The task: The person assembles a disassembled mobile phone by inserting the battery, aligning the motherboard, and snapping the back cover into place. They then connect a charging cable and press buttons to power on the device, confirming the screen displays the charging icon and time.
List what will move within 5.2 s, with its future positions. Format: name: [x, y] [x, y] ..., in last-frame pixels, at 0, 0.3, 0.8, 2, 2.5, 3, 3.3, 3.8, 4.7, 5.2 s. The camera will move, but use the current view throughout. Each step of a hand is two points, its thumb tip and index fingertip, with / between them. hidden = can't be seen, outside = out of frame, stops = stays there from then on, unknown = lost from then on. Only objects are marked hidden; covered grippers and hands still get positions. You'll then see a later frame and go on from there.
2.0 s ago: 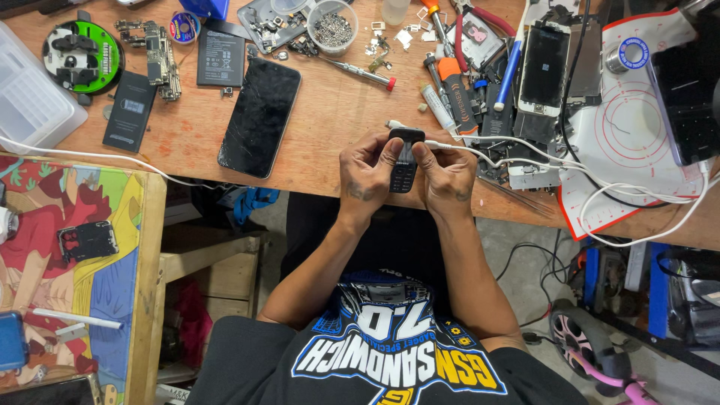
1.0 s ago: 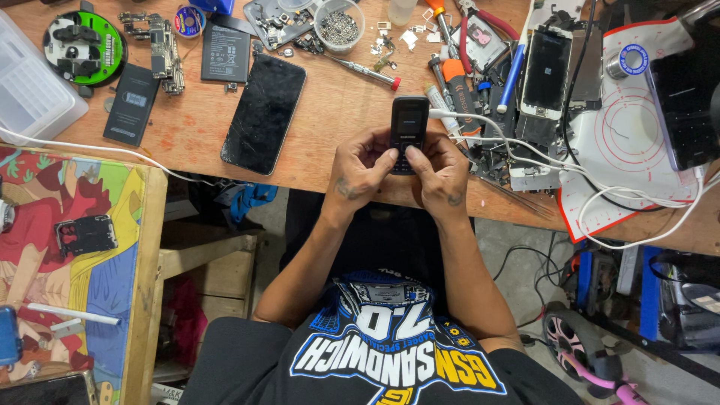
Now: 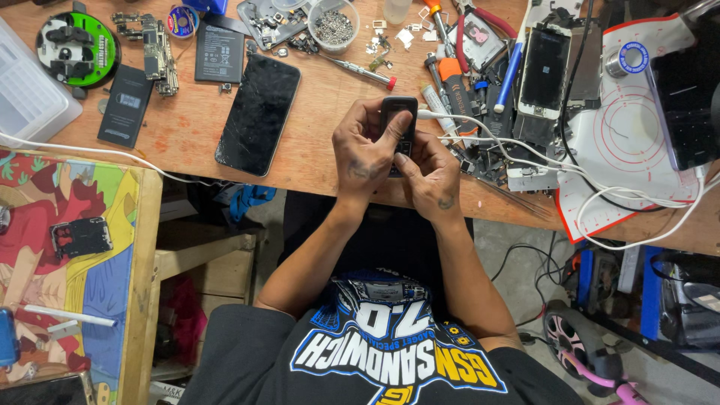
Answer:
black keypad mobile phone: [397, 136] [399, 136] [398, 137] [401, 135] [405, 131] [409, 127] [406, 131] stops
left hand: [409, 113]/[398, 105] [388, 100]/[394, 111] [409, 108]/[397, 106] [394, 95]/[400, 104] [392, 141]/[396, 124] [398, 148]/[402, 121] [394, 153]/[398, 121] stops
right hand: [398, 157]/[401, 137] [397, 157]/[400, 135] [395, 158]/[399, 139] [393, 158]/[399, 132] [409, 150]/[415, 124] [407, 152]/[416, 124] [405, 153]/[407, 136] stops

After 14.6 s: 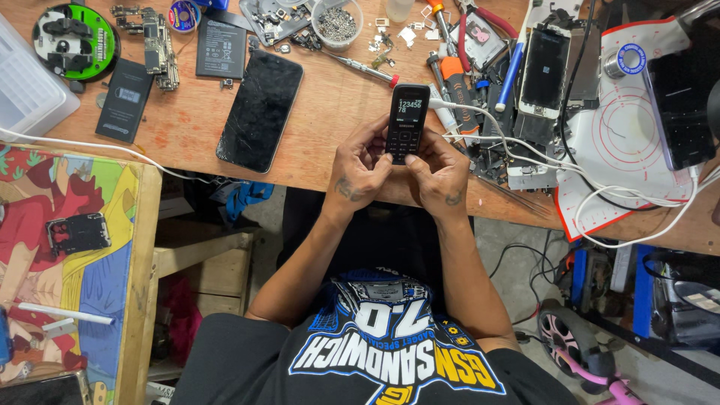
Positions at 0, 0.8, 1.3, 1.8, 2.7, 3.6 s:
right hand: [407, 158]/[406, 133] [411, 153]/[414, 121] [402, 158]/[409, 119] [403, 159]/[407, 121] [416, 146]/[411, 138] [417, 146]/[412, 135]

